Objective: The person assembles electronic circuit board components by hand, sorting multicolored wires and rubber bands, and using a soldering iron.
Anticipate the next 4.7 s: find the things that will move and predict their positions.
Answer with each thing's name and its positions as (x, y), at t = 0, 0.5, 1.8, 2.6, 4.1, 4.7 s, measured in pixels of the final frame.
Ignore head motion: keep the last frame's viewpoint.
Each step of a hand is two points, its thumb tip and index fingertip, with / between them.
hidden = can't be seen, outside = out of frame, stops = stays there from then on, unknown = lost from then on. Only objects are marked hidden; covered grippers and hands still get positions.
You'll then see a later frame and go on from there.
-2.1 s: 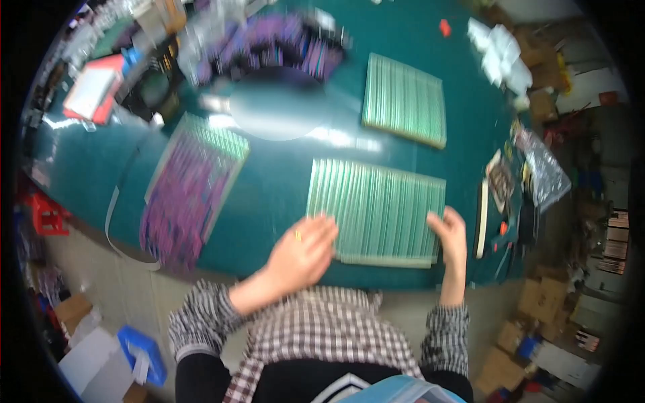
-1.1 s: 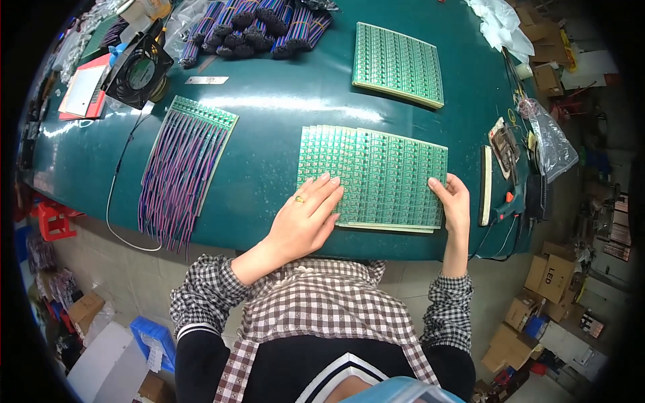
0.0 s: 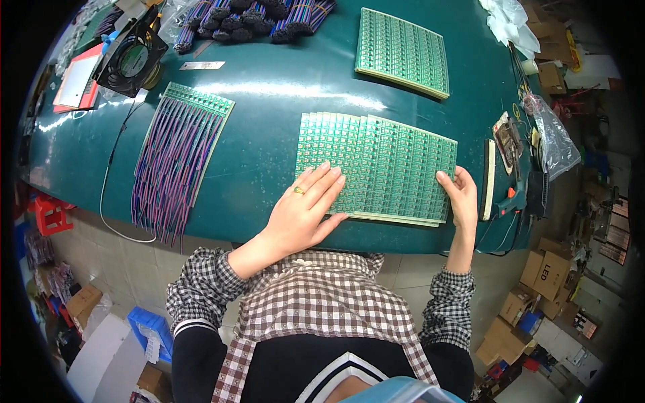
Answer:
left hand: (340, 215)/(344, 180) (340, 218)/(344, 181) (352, 223)/(357, 186) (352, 220)/(357, 185) (234, 225)/(232, 221) (222, 261)/(220, 256)
right hand: (438, 174)/(441, 168) (438, 174)/(440, 167) (439, 178)/(441, 170) (437, 177)/(440, 170) (461, 188)/(463, 181) (479, 208)/(487, 202)

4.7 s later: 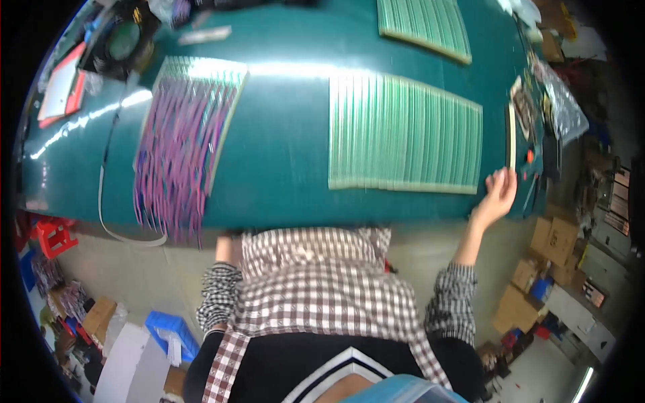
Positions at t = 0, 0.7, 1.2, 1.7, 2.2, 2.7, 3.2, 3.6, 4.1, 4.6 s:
left hand: (237, 247)/(235, 242) (356, 179)/(364, 147) (357, 187)/(359, 153) unknown
right hand: (501, 177)/(508, 171) (371, 91)/(377, 76) (371, 94)/(378, 81) (371, 95)/(376, 81) unknown

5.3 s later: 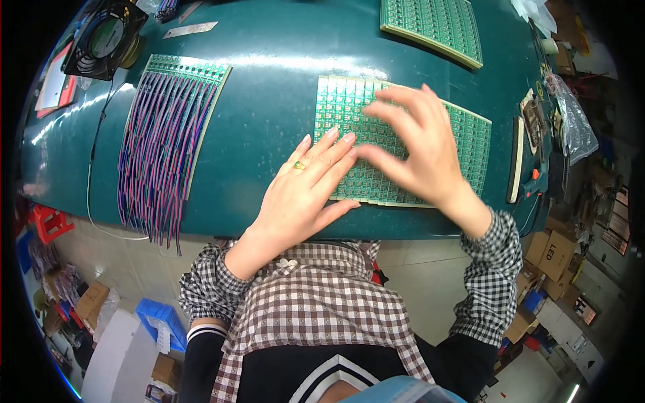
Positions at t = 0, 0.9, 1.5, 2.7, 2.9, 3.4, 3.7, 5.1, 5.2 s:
overlapping green circuit board panels: (401, 144) (386, 134) (386, 134) (386, 134) (386, 134) (386, 134) (386, 134) (396, 146) (396, 144)
left hand: (349, 203)/(355, 152) (350, 202)/(364, 156) (326, 187)/(322, 160) (326, 189)/(324, 160) (326, 188)/(324, 159) (328, 186)/(324, 160) (323, 184)/(321, 158) (358, 209)/(366, 169) (357, 205)/(366, 165)
right hand: (370, 144)/(378, 106) (373, 169)/(383, 128) (250, 56)/(242, 40) (236, 31)/(236, 29) (236, 28)/(240, 26) (236, 31)/(239, 29) (234, 14)/(239, 13) (375, 93)/(378, 86) (373, 88)/(376, 86)

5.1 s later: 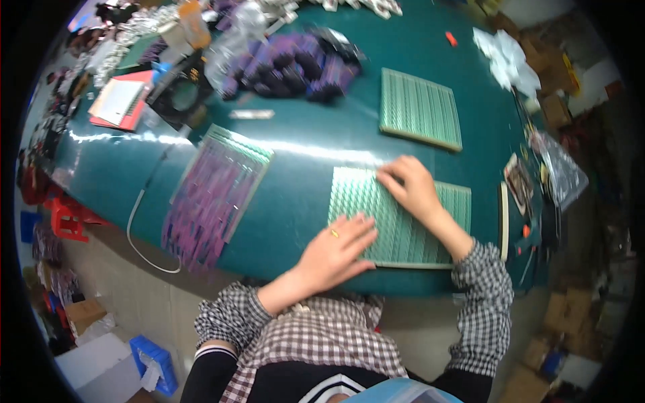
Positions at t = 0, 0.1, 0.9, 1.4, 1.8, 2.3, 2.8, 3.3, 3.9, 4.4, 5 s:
circuit board panels with purple wires attached: (214, 196) (214, 196) (214, 196) (214, 196) (214, 196) (214, 196) (222, 192) (204, 188) (200, 197) stops
bundle of purple and blue wires: hidden hidden hidden hidden hidden hidden (340, 78) (340, 78) (356, 88) (323, 138) (333, 154)
yellow rubber band: hidden hidden hidden hidden hidden hidden hidden hidden (357, 91) (324, 154) (334, 165)
left hand: (368, 266)/(374, 233) (367, 263)/(374, 230) (378, 271)/(384, 232) (376, 269)/(384, 229) (354, 271)/(359, 236) (290, 260)/(285, 235) (259, 238)/(232, 184) (207, 233)/(201, 200) (294, 185)/(295, 150) (341, 168)/(335, 153) (347, 173)/(348, 166)
right hand: (383, 177)/(386, 173) (381, 174)/(384, 172) (395, 178)/(395, 175) (395, 175)/(395, 172) (402, 182)/(405, 168) (374, 220)/(372, 204) (303, 186)/(300, 164) (360, 151)/(360, 133) (367, 89)/(364, 98) (375, 114)/(353, 135) (349, 142)/(340, 140)

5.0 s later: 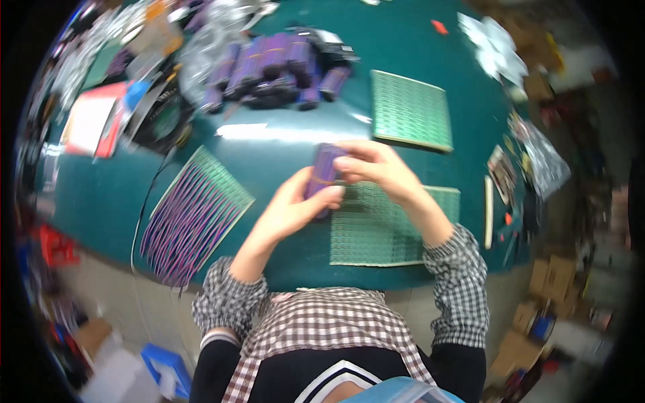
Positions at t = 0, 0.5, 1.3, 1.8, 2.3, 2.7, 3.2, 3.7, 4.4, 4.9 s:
bundle of purple and blue wires: (324, 178) (316, 195) (242, 117) (243, 140) (227, 136) (223, 128) (244, 146) (258, 162) (246, 168) (246, 170)
red plastic stool with black bag: hidden (364, 326) (364, 326) (364, 326) (367, 325) (361, 329) (436, 311) stops
teal soldering gun: (514, 221) (514, 221) (514, 221) (514, 221) (514, 221) (514, 221) (514, 221) (527, 200) (510, 209) (538, 214)
left hand: (339, 191)/(337, 177) (320, 182)/(320, 178) (247, 99)/(251, 103) (245, 125)/(255, 129) (232, 122)/(245, 124) (227, 115)/(239, 117) (243, 134)/(255, 134) (254, 150)/(264, 148) (245, 156)/(254, 156) (244, 157)/(254, 155)
right hand: (339, 162)/(328, 152) (420, 228)/(418, 203) (443, 242)/(446, 228) (473, 260)/(475, 257) (411, 327)/(409, 332) (390, 350)/(383, 352) (483, 282)/(487, 279) (516, 201)/(520, 206) (514, 212)/(521, 196) (531, 207)/(533, 204)

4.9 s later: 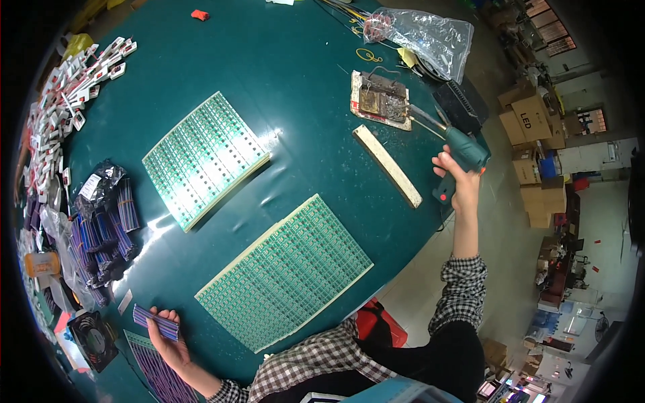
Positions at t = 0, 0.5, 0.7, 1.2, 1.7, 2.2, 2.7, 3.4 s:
teal soldering gun: (462, 151) (454, 146) (464, 157) (469, 148) (452, 159) (476, 163) (467, 157) (468, 158)
right hand: (444, 155)/(447, 145) (437, 152)/(442, 142) (448, 158)/(450, 152) (461, 142)/(452, 143) (437, 165)/(444, 157) (462, 164)/(460, 159) (448, 161)/(452, 151) (454, 160)/(454, 152)

